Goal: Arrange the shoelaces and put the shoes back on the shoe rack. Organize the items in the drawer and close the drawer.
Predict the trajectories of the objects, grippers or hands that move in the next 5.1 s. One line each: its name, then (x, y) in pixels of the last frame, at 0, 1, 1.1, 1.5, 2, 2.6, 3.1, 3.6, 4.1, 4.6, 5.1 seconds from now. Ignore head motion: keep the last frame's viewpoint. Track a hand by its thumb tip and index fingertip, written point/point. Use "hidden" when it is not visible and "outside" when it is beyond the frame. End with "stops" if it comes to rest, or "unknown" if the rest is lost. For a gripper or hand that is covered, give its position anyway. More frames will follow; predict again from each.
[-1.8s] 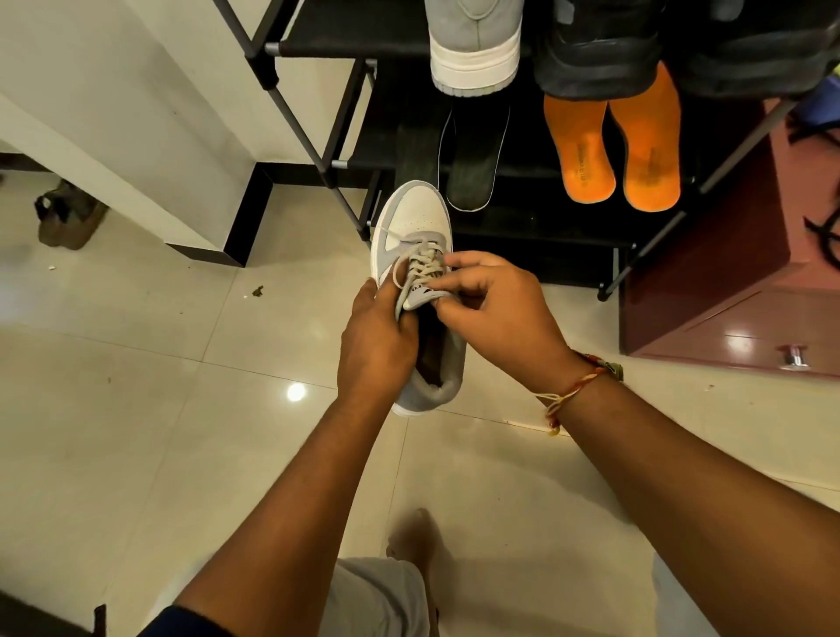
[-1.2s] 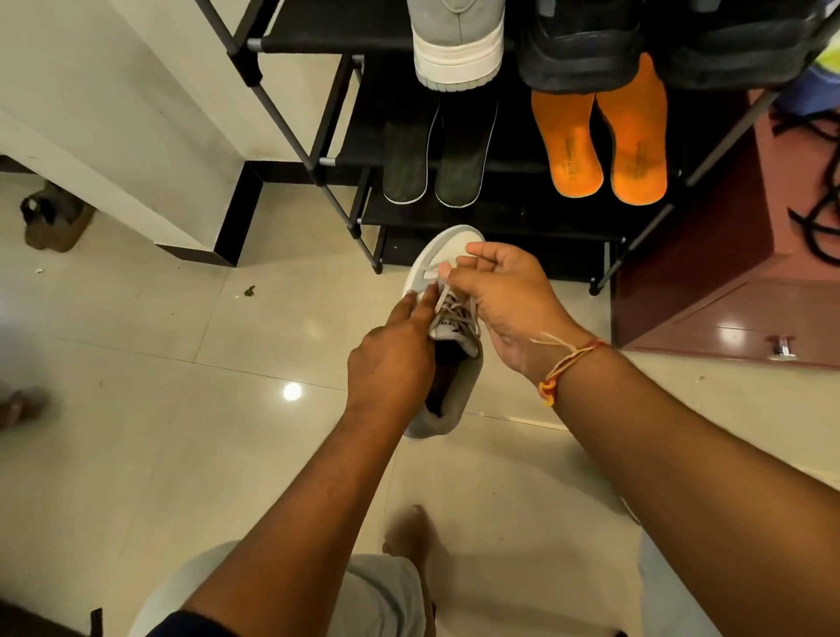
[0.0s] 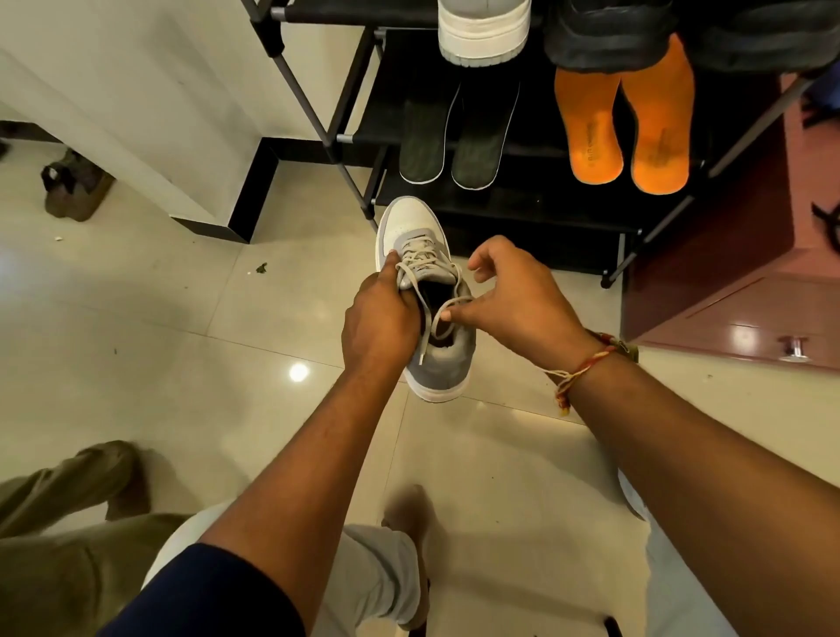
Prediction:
grey and white sneaker: (427, 292) (419, 279) (418, 276) (436, 274) (395, 249) (292, 27) outside outside stops
left hand: (401, 271)/(388, 242) (389, 263)/(384, 245) (389, 259)/(381, 242) (407, 265)/(398, 229) (360, 246)/(351, 214) (195, 182)/(229, 165) (258, 178)/(288, 180) (380, 189)/(397, 201) outside/(828, 465) outside outside
right hand: (440, 311)/(467, 262) (440, 298)/(462, 269) (452, 289)/(446, 275) (428, 299)/(465, 277) (414, 307)/(420, 276) (332, 51)/(342, 74) outside (405, 182)/(435, 214) outside outside outside

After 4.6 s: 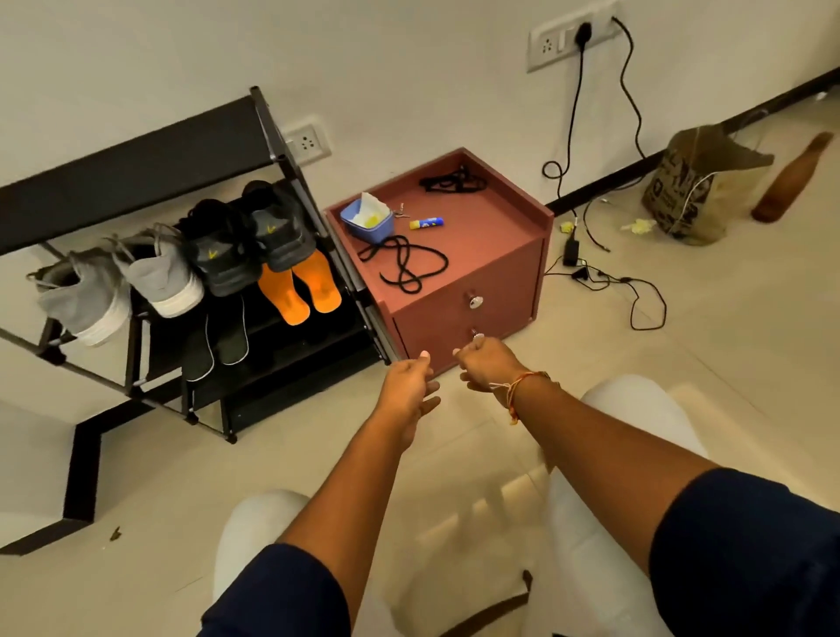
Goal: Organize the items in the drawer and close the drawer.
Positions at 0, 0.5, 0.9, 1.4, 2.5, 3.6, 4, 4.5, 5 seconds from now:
reddish-brown drawer: (470, 297) (470, 297) (470, 297) (467, 300) (484, 322) (510, 353) stops
black shoelace: (404, 263) (404, 263) (404, 263) (404, 263) (404, 263) (404, 263) (402, 264) (458, 328) (475, 340)
left hand: (426, 354)/(431, 362) (450, 329)/(457, 340) (414, 352)/(418, 358) (427, 324)/(431, 329) (442, 351)/(433, 346) (415, 328)/(417, 329) (416, 320)/(416, 319) (451, 302)/(452, 299) (435, 291)/(446, 297)
right hand: (454, 348)/(455, 362) (480, 322)/(480, 337) (466, 314)/(477, 317) (468, 298)/(477, 296) (493, 352)/(493, 346) (414, 307)/(406, 289) (421, 298)/(419, 296) (470, 292)/(462, 289) (476, 281)/(480, 283)

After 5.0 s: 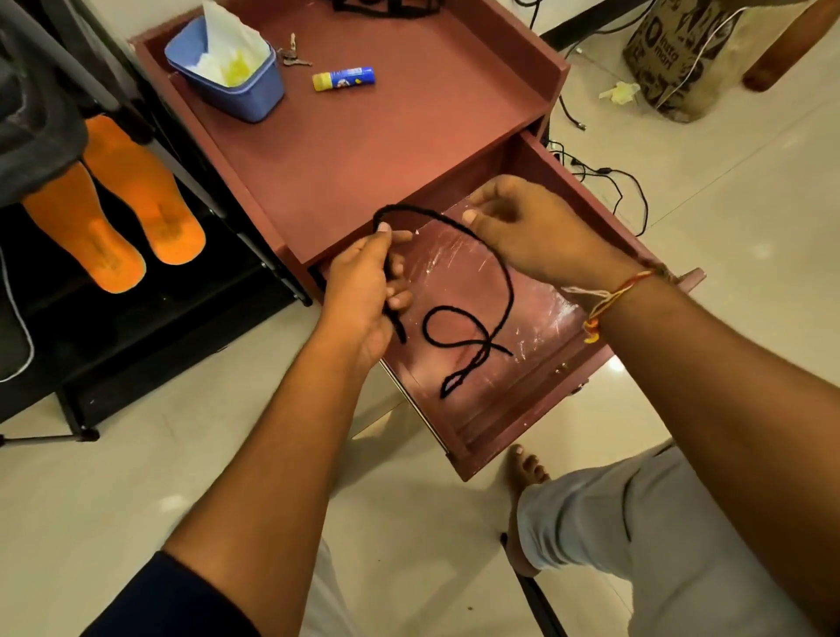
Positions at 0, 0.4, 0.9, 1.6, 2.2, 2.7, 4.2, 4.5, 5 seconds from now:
black shoelace: (459, 315) (457, 335) (460, 335) (467, 325) (462, 315) (498, 259) (510, 233) (512, 250) (518, 212)
left hand: (384, 231)/(407, 242) (397, 226)/(406, 236) (382, 222)/(385, 226) (407, 244)/(409, 243) (433, 234)/(439, 253) (496, 301)/(502, 313) (473, 281)/(475, 299) (489, 285)/(489, 302) (477, 284)/(480, 301)
right hand: (464, 210)/(468, 212) (408, 281)/(417, 307) (413, 254)/(403, 307) (458, 172)/(461, 199) (455, 225)/(459, 270) (529, 139)/(478, 126) (533, 131)/(486, 161) (496, 177)/(462, 227) (538, 128)/(496, 152)

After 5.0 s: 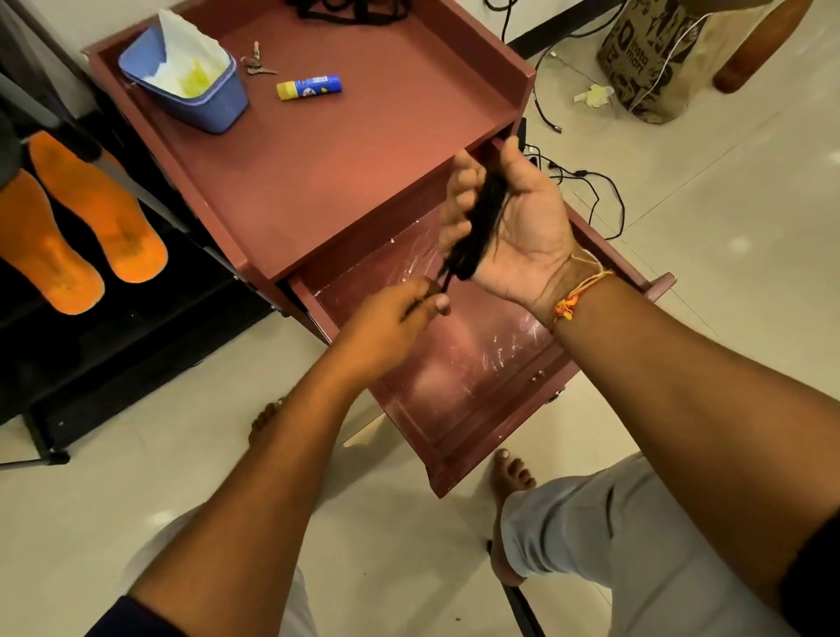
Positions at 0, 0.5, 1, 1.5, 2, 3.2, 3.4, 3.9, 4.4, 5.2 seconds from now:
black shoelace: (479, 226) (436, 263) (428, 270) (406, 272) (402, 279) (375, 318) (367, 319) (381, 333) stops
blue and yellow glue stick: (310, 88) (310, 88) (310, 88) (310, 88) (310, 88) (310, 88) (310, 88) (310, 88) (310, 88) (409, 236)
left hand: (443, 297)/(448, 315) (439, 277)/(427, 281) (436, 280)/(429, 268) (395, 272)/(407, 272) (389, 279)/(392, 280) (352, 282)/(341, 283) (349, 282)/(341, 284) (327, 261)/(329, 257) (304, 240)/(296, 238) (329, 236)/(329, 236)
right hand: (497, 140)/(453, 166) (432, 195)/(383, 244) (455, 185)/(376, 261) (377, 252)/(383, 277) (432, 222)/(420, 243) (393, 341)/(394, 325) (379, 344)/(386, 317) (398, 312)/(414, 313) (324, 133)/(332, 67) (425, 252)/(424, 236)

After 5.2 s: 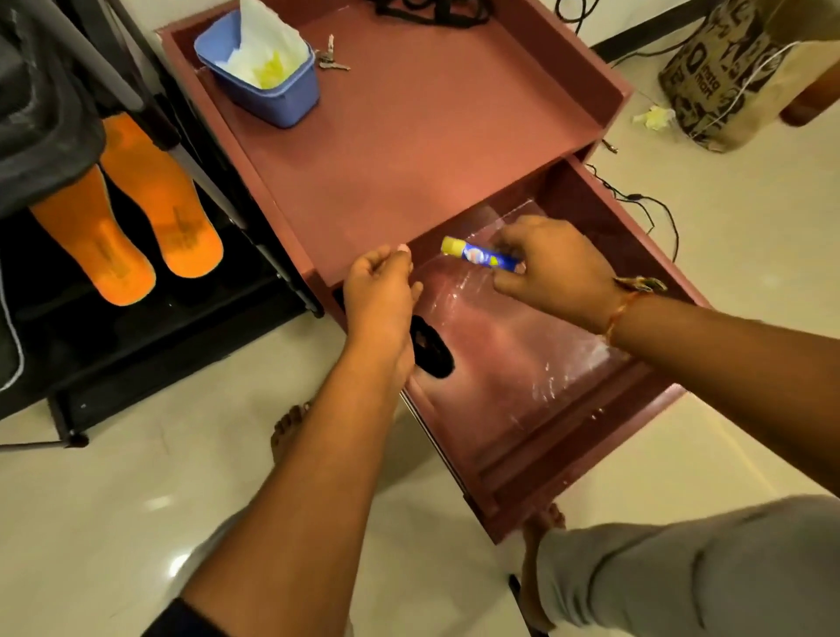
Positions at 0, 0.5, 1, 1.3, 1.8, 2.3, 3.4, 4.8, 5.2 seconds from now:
blue and yellow glue stick: (482, 256) (489, 380) (468, 401) stops
black shoelace: (433, 12) (433, 12) (433, 12) (433, 12) (433, 12) (433, 12) (538, 315) (523, 322) (518, 309)
left hand: (404, 250)/(401, 250) (434, 268)/(434, 272) (433, 269)/(436, 269) (395, 230)/(401, 230) (379, 209)/(379, 203) (375, 212)/(379, 208) (473, 246)/(488, 240) (515, 252)/(516, 254) (506, 253)/(514, 236)
right hand: (500, 276)/(499, 257) (494, 403)/(510, 388) (485, 382)/(494, 371) (479, 246)/(506, 273) (439, 118)/(472, 57) (439, 63)/(457, 39) (577, 220)/(570, 216) (512, 311)/(502, 321) (528, 250)/(513, 282)

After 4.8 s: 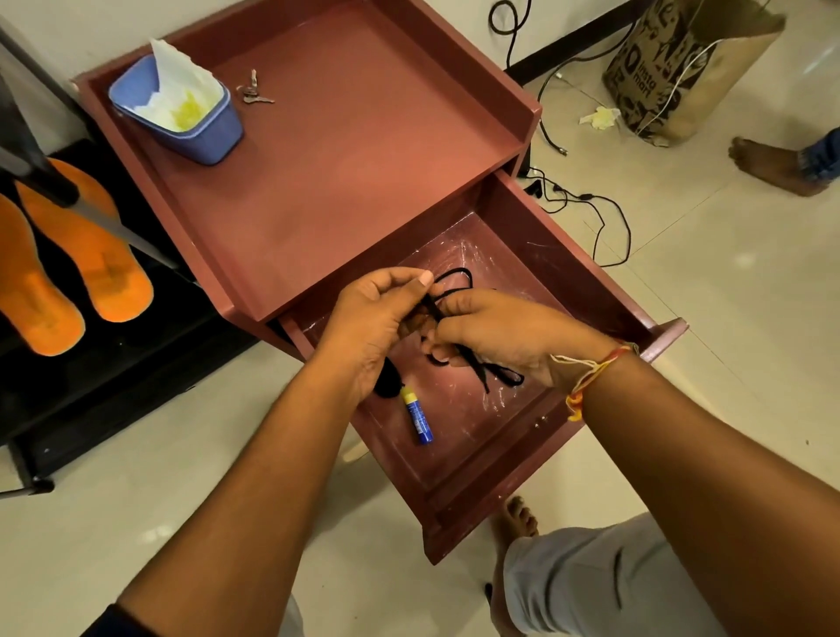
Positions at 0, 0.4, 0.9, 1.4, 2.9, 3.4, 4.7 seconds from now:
black shoelace: (462, 335) (455, 323) (501, 321) (466, 320) (496, 316) (543, 254) (509, 305)
left hand: (424, 276)/(428, 277) (416, 277)/(424, 260) (488, 350)/(485, 355) (427, 263)/(447, 289) (463, 275)/(470, 290) (505, 340)/(500, 349) (497, 303)/(501, 307)
right hand: (426, 333)/(421, 342) (427, 276)/(413, 309) (531, 192)/(485, 210) (473, 220)/(473, 304) (475, 228)/(468, 337) (585, 178)/(529, 165) (488, 232)/(470, 293)

